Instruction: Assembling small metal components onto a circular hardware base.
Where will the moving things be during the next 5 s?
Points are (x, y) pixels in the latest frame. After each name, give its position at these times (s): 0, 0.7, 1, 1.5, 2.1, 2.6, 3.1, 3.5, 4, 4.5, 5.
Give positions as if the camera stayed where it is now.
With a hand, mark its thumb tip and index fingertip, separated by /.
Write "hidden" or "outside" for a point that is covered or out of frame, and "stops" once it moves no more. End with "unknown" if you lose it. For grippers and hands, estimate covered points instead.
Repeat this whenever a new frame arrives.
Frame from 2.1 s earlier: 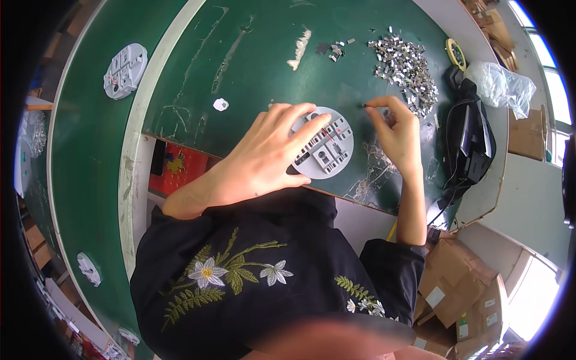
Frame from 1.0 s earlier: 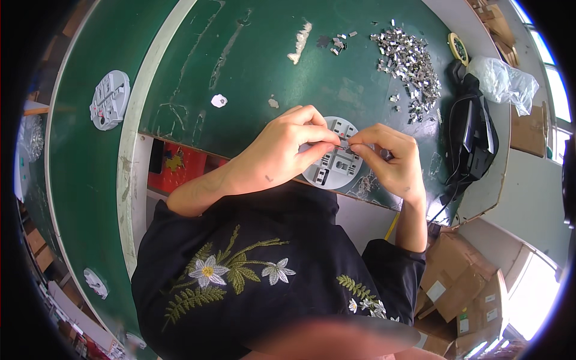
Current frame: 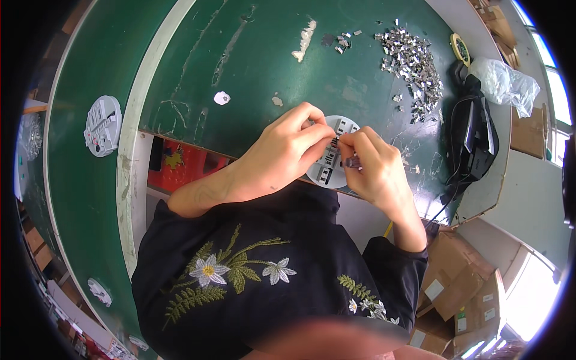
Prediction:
round gray plastic base: (332, 151) (324, 142) (321, 136) (323, 124) (324, 106) (324, 100) (319, 102) (315, 99) (310, 97) (308, 95) (313, 100)
small purple-handled screwdriver: (354, 163) (385, 135) (374, 133) (374, 37) (392, 135) (376, 149) (371, 148) (360, 141) (353, 128) (342, 128) (358, 117)
small metal clip: hidden hidden hidden (360, 30) (351, 121) (342, 121) (338, 124) (330, 116) (326, 111) (325, 111) hidden
left hand: (321, 143)/(331, 134) (321, 183)/(338, 119) (320, 180)/(336, 118) (323, 167)/(331, 107) (331, 135)/(340, 113) (328, 122)/(331, 113) (325, 124)/(329, 115) (317, 119)/(319, 111) (316, 117)/(317, 108) (314, 116)/(316, 104) (314, 157)/(331, 88)
right hand: (343, 148)/(345, 143) (406, 109)/(389, 153) (385, 101)/(375, 147) (367, 30)/(366, 20) (360, 127)/(358, 117) (346, 129)/(353, 126) (344, 130)/(349, 126) (339, 122)/(340, 117) (337, 123)/(336, 116) (338, 121)/(337, 117) (398, 107)/(367, 146)

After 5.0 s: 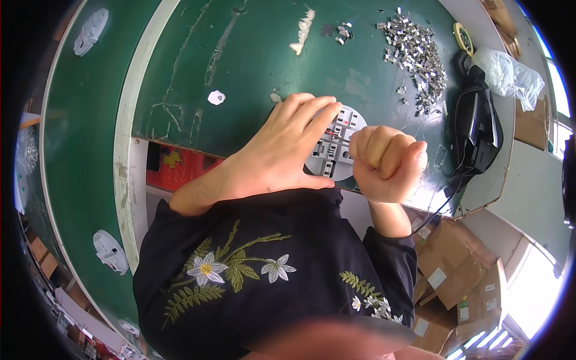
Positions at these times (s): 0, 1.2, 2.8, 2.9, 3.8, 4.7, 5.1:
round gray plastic base: (334, 143) (76, 122) stops
round gray plastic base: (90, 31) (135, 1) (346, 111) (345, 111) (341, 112) (336, 113) (336, 116)
small purple-handled screwdriver: (378, 150) (426, 105) (396, 127) (396, 126) (393, 127) (362, 139) (358, 143)
small metal clip: hidden (404, 95) (352, 120) (352, 120) (351, 118) (338, 114) (336, 116)
left hand: (326, 178)/(340, 105) (148, 3)/(108, 13) (335, 122)/(339, 115) (335, 122)/(339, 115) (334, 120)/(337, 114) (323, 119)/(329, 110) (323, 119)/(328, 110)
right hand: (423, 146)/(385, 177) (414, 94)/(413, 89) (361, 123)/(362, 115) (361, 123)/(361, 116) (360, 122)/(360, 116) (345, 121)/(350, 111) (347, 127)/(348, 114)

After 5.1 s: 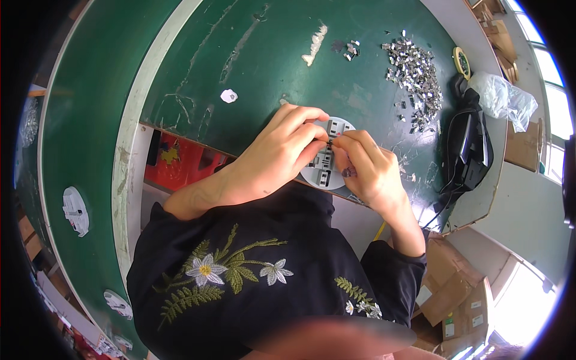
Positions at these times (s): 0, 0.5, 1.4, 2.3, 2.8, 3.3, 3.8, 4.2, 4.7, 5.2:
small purple-handled screwdriver: (350, 170) (338, 166) (379, 143) (413, 112) (382, 180) (370, 181) (373, 172) (361, 171) (350, 176) (344, 164)
small metal clip: hidden hidden hidden (396, 102) (346, 145) (340, 146) (338, 145) (329, 146) (322, 148) (319, 145)
left hand: (316, 145)/(322, 138) (318, 144)/(324, 137) (320, 189)/(331, 120) (319, 184)/(331, 117) (325, 147)/(333, 140) (324, 146)/(330, 140) (321, 146)/(328, 139) (310, 149)/(318, 140) (305, 153)/(311, 144) (308, 149)/(311, 140)
right hand: (339, 154)/(341, 141) (341, 156)/(339, 148) (412, 109)/(389, 154) (403, 104)/(403, 95) (352, 155)/(352, 147) (341, 155)/(348, 150) (344, 152)/(347, 145) (335, 154)/(337, 146) (329, 157)/(331, 150) (330, 154)/(330, 146)

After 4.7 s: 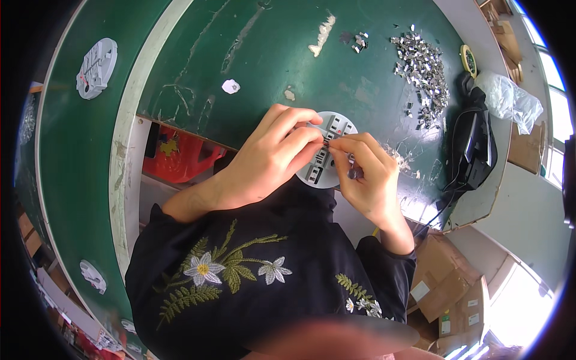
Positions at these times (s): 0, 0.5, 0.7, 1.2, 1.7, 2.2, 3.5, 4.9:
round gray plastic base: (325, 149) (324, 149) (324, 149) (327, 151) (310, 144) (55, 71) stops
round gray plastic base: (96, 68) (96, 68) (96, 68) (96, 68) (96, 68) (77, 119) (339, 141) (335, 141)
small purple-handled screwdriver: (355, 171) (349, 159) (347, 158) (380, 169) (382, 151) (407, 173) (397, 151) (382, 152)
small metal clip: hidden hidden hidden hidden hidden hidden (362, 132) (344, 138)
left hand: (310, 146)/(316, 138) (312, 142)/(317, 133) (312, 141)/(318, 132) (317, 183)/(336, 107) (313, 159)/(312, 74) (95, 110)/(60, 126) (333, 136)/(340, 123) (332, 145)/(334, 138)
right hand: (334, 151)/(336, 145) (335, 148)/(335, 141) (337, 150)/(337, 141) (413, 156)/(380, 184) (439, 160)/(400, 177) (450, 174)/(422, 191) (370, 138)/(369, 128) (355, 143)/(354, 134)

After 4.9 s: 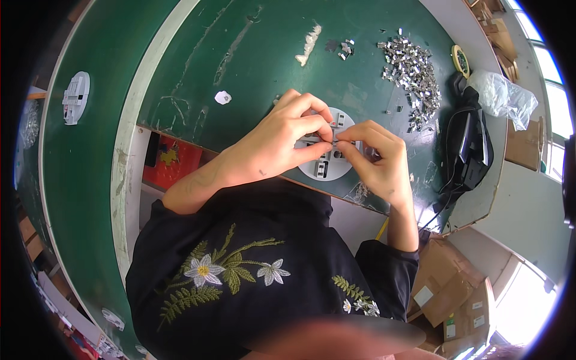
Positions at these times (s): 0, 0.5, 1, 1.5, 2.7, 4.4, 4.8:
small purple-handled screwdriver: (372, 153) (352, 155) (385, 140) (369, 136) (380, 166) (347, 152) (395, 142)
small metal clip: hidden hidden hidden hidden (341, 138) (326, 134) hidden
left hand: (322, 149)/(324, 141) (315, 139)/(316, 130) (320, 166)/(323, 115) (319, 179)/(328, 107) (320, 140)/(324, 133) unknown
right hand: (345, 146)/(343, 137) (338, 143)/(340, 137) (355, 120)/(363, 146) (379, 102)/(366, 147) (348, 147)/(348, 137) (337, 143)/(334, 135) (386, 118)/(383, 153)

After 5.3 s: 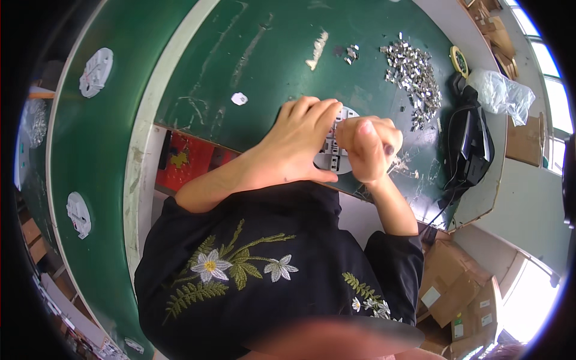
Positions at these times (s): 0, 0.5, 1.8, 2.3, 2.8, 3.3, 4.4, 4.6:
round gray plastic base: (337, 140) (87, 143) (91, 163) stops
round gray plastic base: (95, 72) (95, 72) (336, 142) stops
small purple-handled screwdriver: (367, 141) (413, 161) (406, 143) (391, 143) (379, 141) (344, 147) (385, 65) (368, 66)
small metal clip: hidden hidden (370, 134) (351, 134) (343, 129) (333, 131) hidden hidden
left hand: (333, 175)/(341, 106) (116, 129)/(75, 143) (333, 153)/(345, 122) (333, 134)/(337, 129) (328, 130)/(332, 125) (323, 131)/(328, 123) (323, 178)/(331, 109) (324, 175)/(332, 106)
right hand: (371, 124)/(368, 155) (445, 167)/(426, 183) (372, 141)/(370, 132) (358, 137)/(358, 131) (352, 133)/(354, 129) (342, 135)/(341, 135) (360, 55)/(362, 59) (350, 61)/(350, 53)

